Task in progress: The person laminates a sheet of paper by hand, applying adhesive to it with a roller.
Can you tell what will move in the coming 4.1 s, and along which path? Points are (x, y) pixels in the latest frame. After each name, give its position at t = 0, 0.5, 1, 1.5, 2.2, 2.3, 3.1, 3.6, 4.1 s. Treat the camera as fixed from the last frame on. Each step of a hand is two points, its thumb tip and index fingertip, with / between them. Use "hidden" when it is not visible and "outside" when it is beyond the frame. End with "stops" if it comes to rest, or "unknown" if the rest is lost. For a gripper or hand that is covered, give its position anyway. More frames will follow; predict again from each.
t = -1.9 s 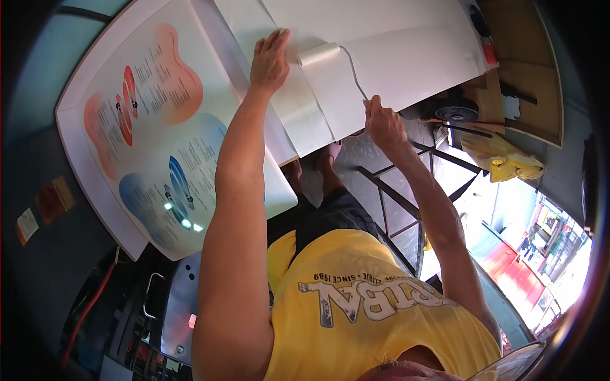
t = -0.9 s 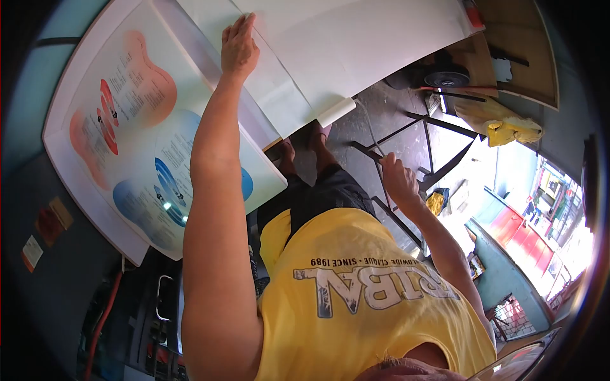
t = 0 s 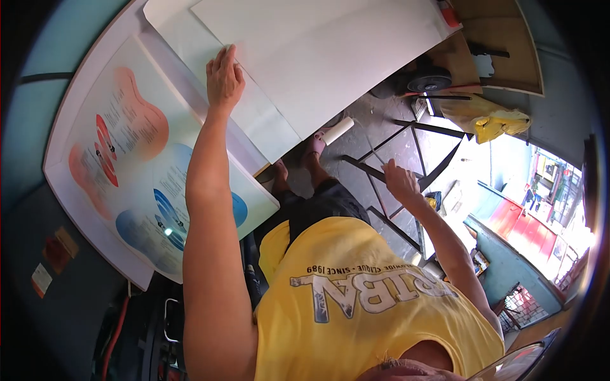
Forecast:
small white paint roller with wire handle: (337, 130) (306, 41) (358, 56) (371, 105) (385, 95) (398, 115) (460, 210) (456, 209) (465, 213)
left hand: (236, 63)/(234, 45) (235, 65)/(234, 45) (236, 64)/(235, 44) (238, 63)/(236, 43) (241, 65)/(243, 43) (239, 65)/(241, 43) (241, 46)/(244, 27) (251, 128)/(243, 107) (283, 147)/(282, 130)
right hand: (383, 166)/(390, 165) (357, 80)/(365, 78) (401, 110)/(403, 104) (407, 147)/(411, 146) (414, 136)/(419, 133) (419, 158)/(423, 158) (454, 238)/(450, 241) (459, 233)/(456, 236) (462, 242)/(457, 248)

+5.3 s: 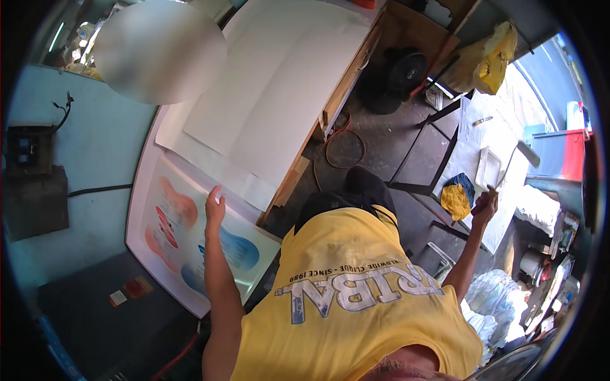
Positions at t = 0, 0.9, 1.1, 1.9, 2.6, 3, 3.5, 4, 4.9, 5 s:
small white paint roller with wire handle: (528, 153) (323, 26) (318, 26) (287, 78) (234, 154) (256, 118) (307, 46) (318, 23) (253, 122) (249, 137)
left hand: (223, 194)/(219, 185) (215, 148)/(206, 132) (216, 149)/(207, 132) (217, 153)/(207, 136) (216, 156)/(208, 139) (216, 157)/(207, 139) (215, 156)/(207, 134) (214, 155)/(207, 132) (216, 155)/(206, 137) (216, 155)/(206, 137)
right hand: (495, 190)/(488, 185) outside outside (293, 35)/(296, 33) (236, 106)/(241, 104) (262, 71)/(265, 69) (315, 8)/(316, 7) outside (264, 83)/(270, 79) (259, 97)/(266, 93)

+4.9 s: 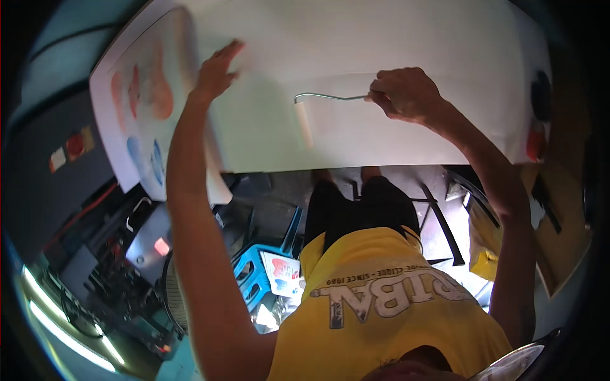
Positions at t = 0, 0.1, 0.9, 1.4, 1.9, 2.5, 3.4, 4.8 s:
small white paint roller with wire handle: (304, 124) (281, 134) (391, 117) (488, 132) (491, 149) (381, 153) (265, 171) (476, 141)
right hand: (373, 97)/(385, 98) (346, 102)/(359, 105) (462, 117)/(467, 113) (539, 142)/(539, 140) (541, 154)/(543, 153) (444, 149)/(450, 146) (322, 165)/(328, 159) (528, 150)/(532, 149)

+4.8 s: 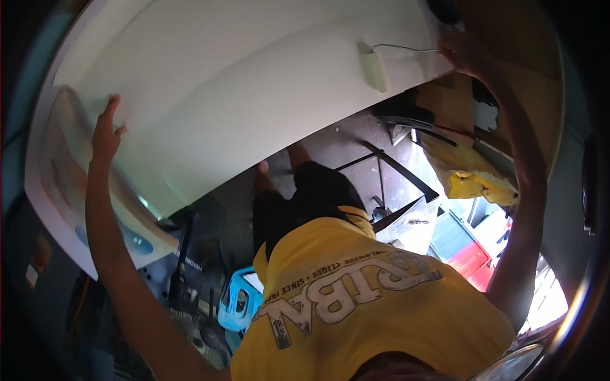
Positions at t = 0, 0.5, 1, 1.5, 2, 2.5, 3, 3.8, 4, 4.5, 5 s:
small white paint roller with wire handle: (377, 71) (166, 195) (135, 189) (175, 142) (374, 48) (383, 23) (248, 76) (113, 189) (158, 140) (411, 41) (436, 245)
right hand: (442, 51)/(446, 47) (241, 137)/(245, 134) (213, 103)/(225, 95) (245, 74)/(257, 66) (439, 30)/(441, 27) (444, 1)/outside (322, 24)/(330, 19) (173, 103)/(184, 98) (237, 61)/(247, 58) (475, 49)/(476, 52) (401, 260)/(390, 252)

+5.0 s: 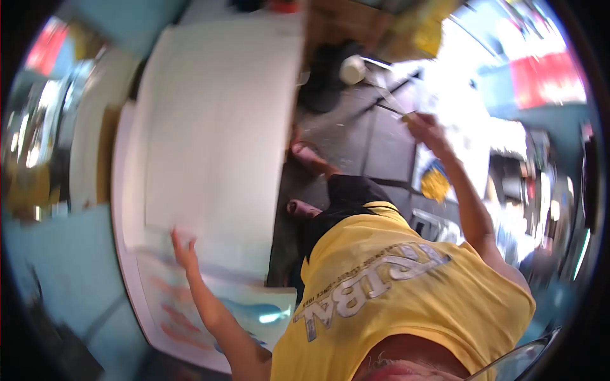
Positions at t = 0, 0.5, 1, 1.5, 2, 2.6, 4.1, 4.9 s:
small white paint roller with wire handle: (354, 70) (487, 157) (469, 157) stops
large white sheet with blue and red print on one side: (217, 138) (217, 138) (217, 138) (217, 138) (217, 138) (224, 152) (211, 165) (220, 168)
left hand: (193, 240)/(173, 227) (179, 239)/(176, 236) (299, 246)/(294, 259) (312, 278)/(309, 281) (236, 257)/(238, 255) (162, 229)/(171, 228) (147, 240)/(148, 230) (182, 234)/(187, 233)
right hand: (409, 115)/(402, 123) (471, 207)/(467, 207) (469, 191)/(472, 189) (467, 184)/(475, 179) (353, 185)/(345, 182) (278, 146)/(278, 151) (277, 144)/(271, 155) (249, 151)/(259, 152)

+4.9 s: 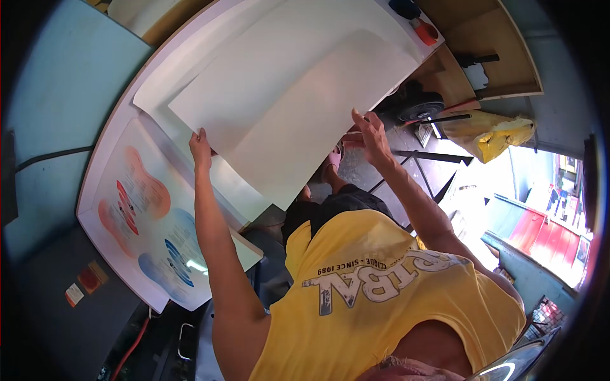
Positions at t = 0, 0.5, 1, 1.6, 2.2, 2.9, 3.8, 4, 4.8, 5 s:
large white sheet with blue and red print on one side: (291, 100) (276, 68) (267, 68) (297, 86) stops
round blue and yellow cloth pad: (426, 240) (426, 240) (426, 240) (426, 240) (426, 240) (406, 210) (304, 94) (340, 68) (427, 51) (408, 60)
left hand: (202, 127)/(207, 130) (198, 129)/(210, 130) (215, 142)/(205, 134) (220, 170)/(212, 156) (230, 172)/(216, 158) (263, 147)/(256, 131) (278, 133)/(258, 117) (278, 133)/(258, 115) (260, 132)/(233, 127) (237, 155)/(215, 166)
right hand: (356, 109)/(352, 116) (285, 59)/(285, 45) (286, 99)/(285, 83) (334, 175)/(337, 154) (420, 241)/(433, 244) (429, 209)/(421, 199) (289, 110)/(278, 87) (328, 79)/(321, 58) (433, 62)/(435, 59) (419, 60)/(420, 61)

